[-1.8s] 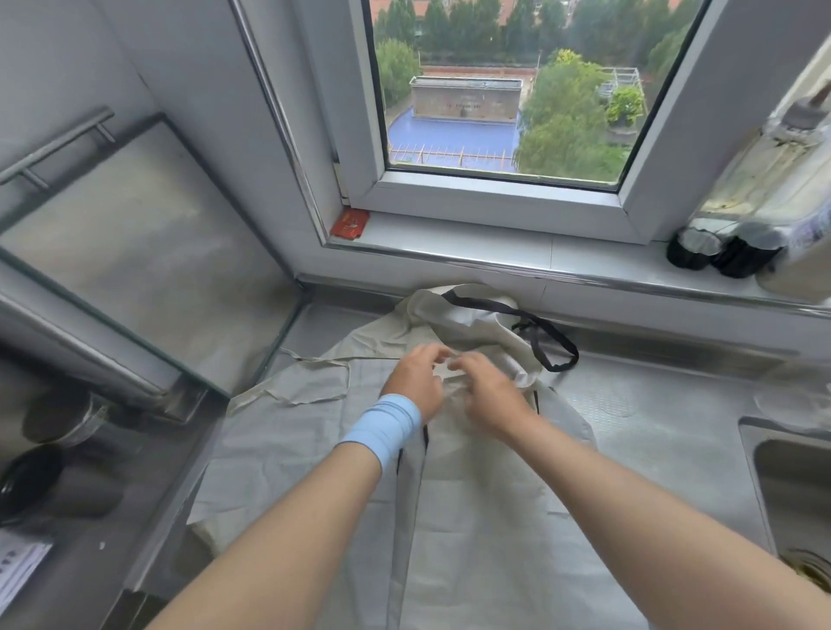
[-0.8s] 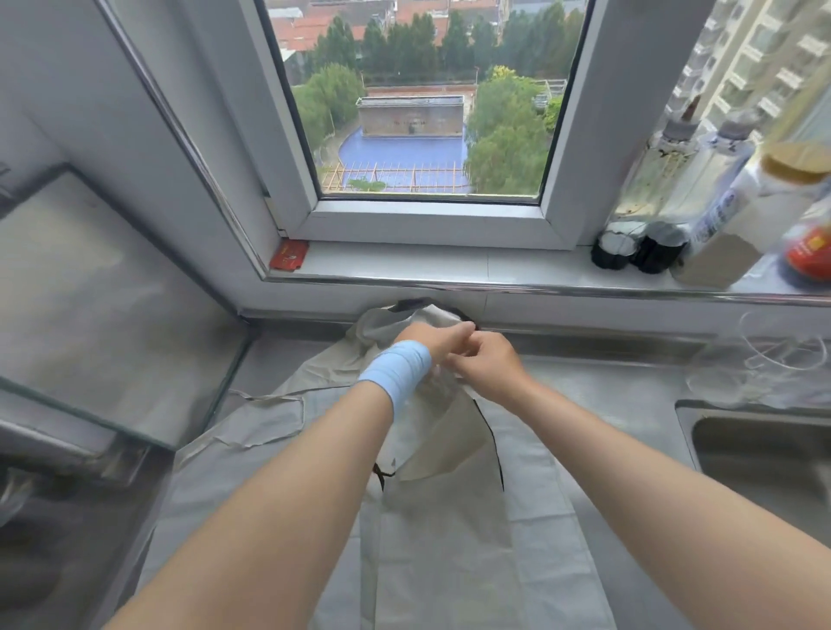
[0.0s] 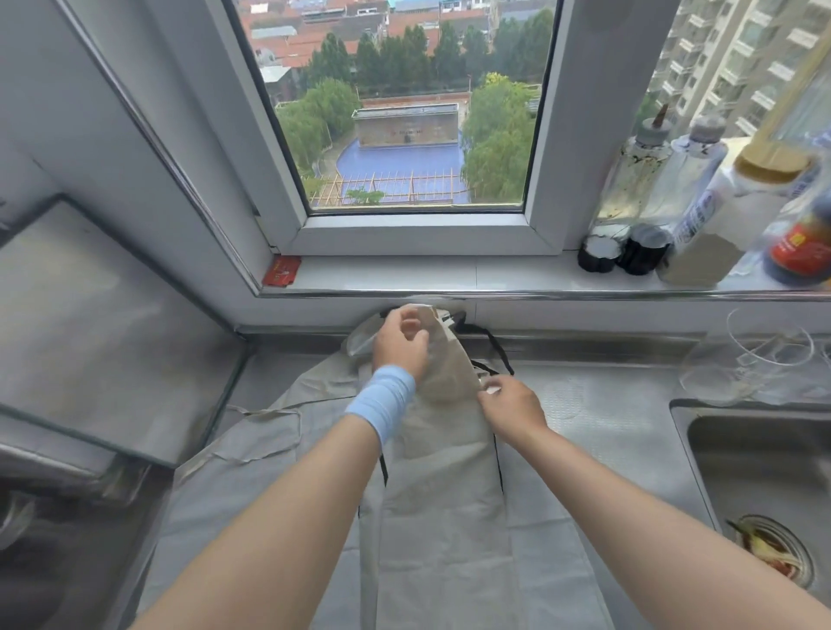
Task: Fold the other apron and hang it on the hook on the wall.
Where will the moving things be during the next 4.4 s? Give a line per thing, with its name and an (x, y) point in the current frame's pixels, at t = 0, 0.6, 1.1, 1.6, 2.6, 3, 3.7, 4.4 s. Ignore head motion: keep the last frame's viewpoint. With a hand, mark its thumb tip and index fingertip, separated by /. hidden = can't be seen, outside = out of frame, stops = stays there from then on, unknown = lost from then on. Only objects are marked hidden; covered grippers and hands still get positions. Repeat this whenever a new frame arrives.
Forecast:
beige apron with black straps: (444, 474) (432, 486) (435, 537) (429, 561) outside outside (425, 495) (414, 496)
left hand: (422, 333)/(421, 319) (399, 506)/(402, 442) (379, 619)/(352, 584) outside outside outside (383, 481)/(383, 436) (413, 622)/(408, 569)
right hand: (481, 396)/(479, 393) (432, 452)/(431, 407) outside/(433, 591) outside/(475, 608) outside outside (459, 459)/(447, 459) (449, 625)/(445, 566)

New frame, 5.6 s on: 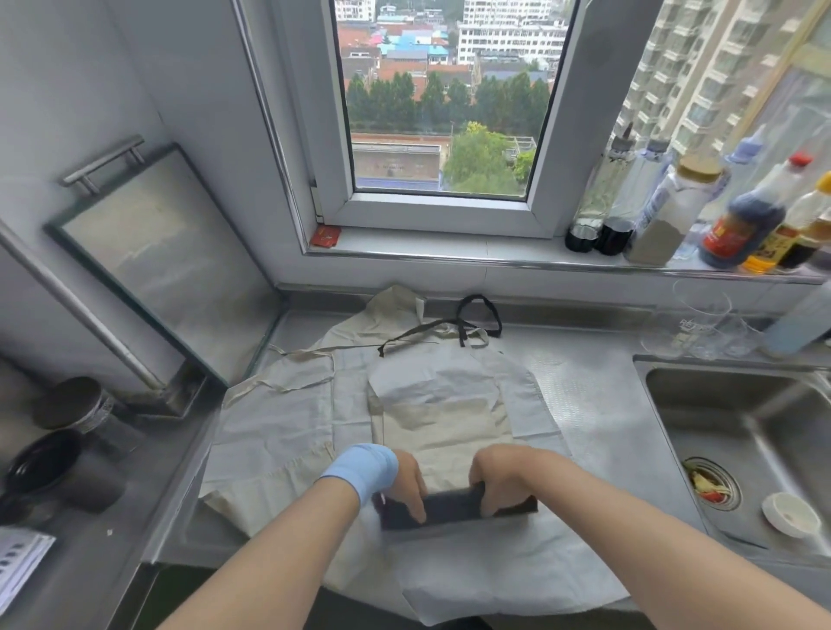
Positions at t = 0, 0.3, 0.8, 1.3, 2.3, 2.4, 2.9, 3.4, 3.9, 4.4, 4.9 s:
beige apron with black straps: (444, 442) (453, 466) (446, 434) (442, 413) (445, 449) (446, 449) (448, 452) (449, 435) (439, 411) stops
left hand: (426, 515)/(422, 499) (427, 439)/(436, 426) (393, 354)/(398, 341) (376, 309)/(379, 308) (449, 520)/(441, 517) (452, 546)/(439, 534) (438, 566)/(442, 532) (416, 431)/(397, 430) (397, 373)/(396, 360) (448, 408)/(433, 375) (412, 434)/(399, 405)
right hand: (485, 513)/(486, 504) (462, 435)/(454, 428) (474, 348)/(471, 342) (458, 311)/(457, 318) (470, 549)/(463, 515) (479, 576)/(471, 525) (475, 517)/(478, 519) (492, 425)/(499, 420) (464, 376)/(472, 376) (443, 398)/(439, 370) (461, 410)/(451, 384)

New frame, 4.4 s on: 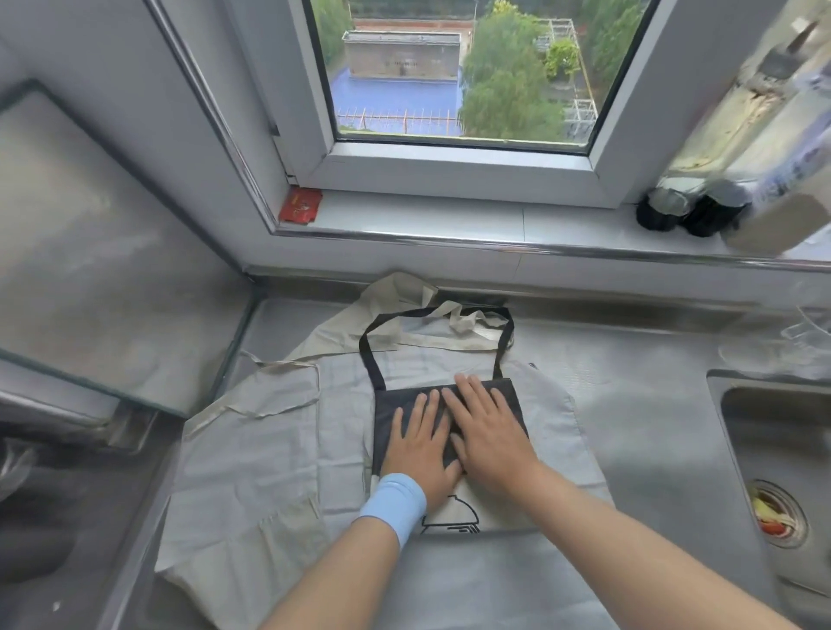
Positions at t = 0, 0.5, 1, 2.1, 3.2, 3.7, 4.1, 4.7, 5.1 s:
beige apron with black straps: (451, 448) (447, 455) (450, 459) (450, 418) (434, 412) (433, 404) (443, 403) (432, 392) (439, 388)
left hand: (462, 453)/(445, 400) (417, 484)/(401, 438) (421, 555)/(421, 487) (437, 435)/(450, 422) (407, 454)/(393, 433) (384, 419)/(390, 409) (411, 428)/(416, 426) (394, 395)/(389, 394) (409, 391)/(421, 385)
right hand: (456, 436)/(452, 393) (480, 457)/(467, 416) (490, 515)/(459, 468) (475, 393)/(493, 380) (479, 435)/(481, 437) (482, 405)/(480, 394) (467, 424)/(470, 417) (474, 382)/(484, 383) (477, 373)/(473, 368)

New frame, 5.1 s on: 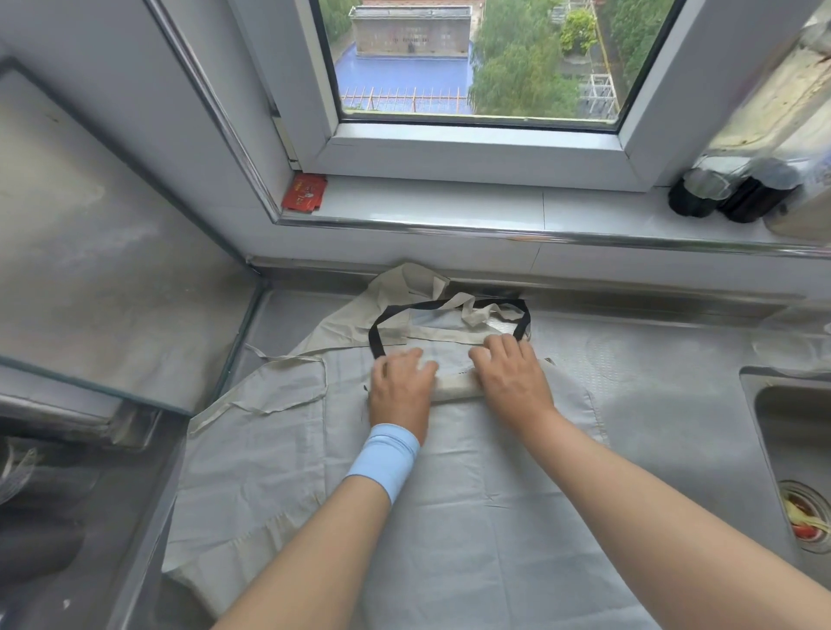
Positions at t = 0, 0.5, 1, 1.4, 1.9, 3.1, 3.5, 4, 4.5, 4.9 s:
beige apron with black straps: (452, 386) (454, 388) (451, 368) (415, 427) (251, 514) outside outside hidden outside outside
left hand: (420, 389)/(432, 383) (436, 413)/(444, 373) (422, 385)/(418, 385) (397, 450)/(411, 440) (238, 560)/(299, 509) outside outside unknown
right hand: (491, 370)/(487, 365) (471, 402)/(461, 364) (477, 361)/(473, 357) (454, 422)/(470, 416) (335, 444)/(320, 412) unknown

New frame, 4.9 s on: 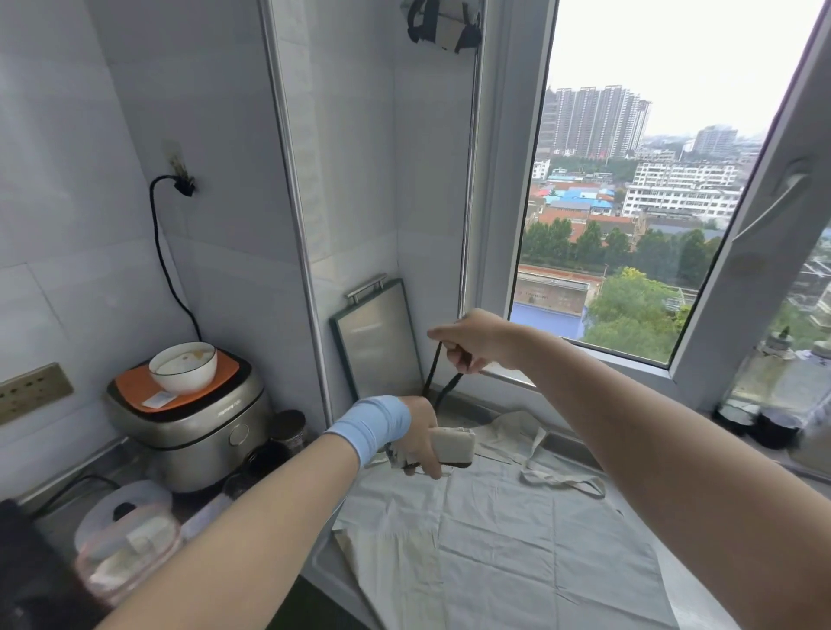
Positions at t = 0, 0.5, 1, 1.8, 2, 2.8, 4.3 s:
beige apron with black straps: (439, 446) (402, 401) (473, 475) (470, 520) (467, 517) (472, 524) (454, 420)
left hand: (439, 475)/(426, 455) (419, 419)/(414, 407) (458, 482)/(463, 484) (461, 522)/(470, 517) (465, 525)/(472, 523) (464, 530)/(468, 529) (446, 386)/(442, 401)
right hand: (427, 337)/(450, 354) (458, 422)/(461, 420) (478, 462)/(477, 470) (473, 518)/(474, 530) (471, 522)/(471, 532) (480, 528)/(468, 522) (455, 374)/(447, 377)

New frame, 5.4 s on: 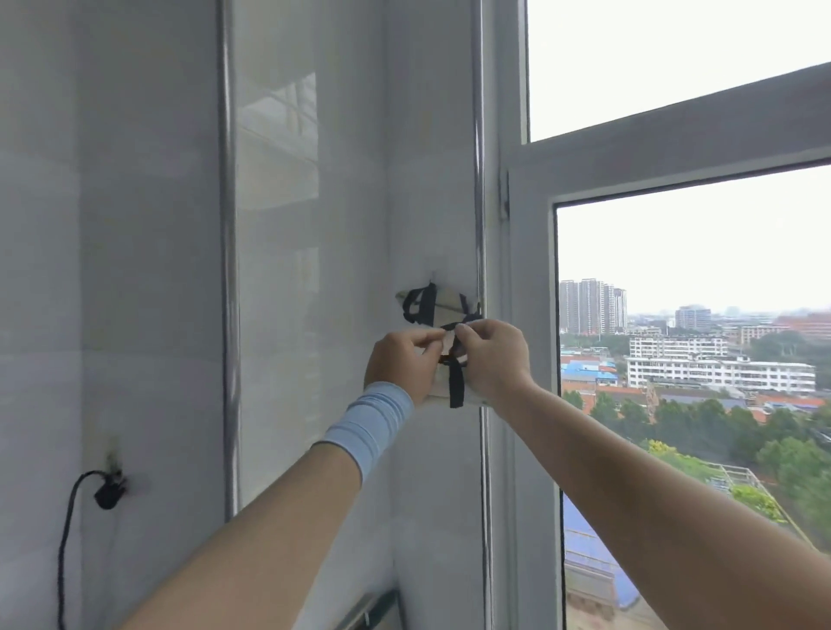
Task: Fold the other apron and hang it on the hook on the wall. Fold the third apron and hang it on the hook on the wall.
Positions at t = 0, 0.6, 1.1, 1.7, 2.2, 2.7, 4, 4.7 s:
beige apron with black straps: (454, 377) (440, 300) (435, 311) (425, 322) (427, 323) (421, 349) hidden hidden
left hand: (438, 340)/(447, 333) (423, 277)/(421, 286) (427, 286)/(430, 287) (412, 315)/(417, 313) (405, 327)/(403, 315) outside outside outside
right hand: (462, 326)/(452, 336) (451, 269)/(453, 267) (437, 282)/(446, 286) (434, 315)/(433, 317) (461, 316)/(456, 304) outside outside unknown

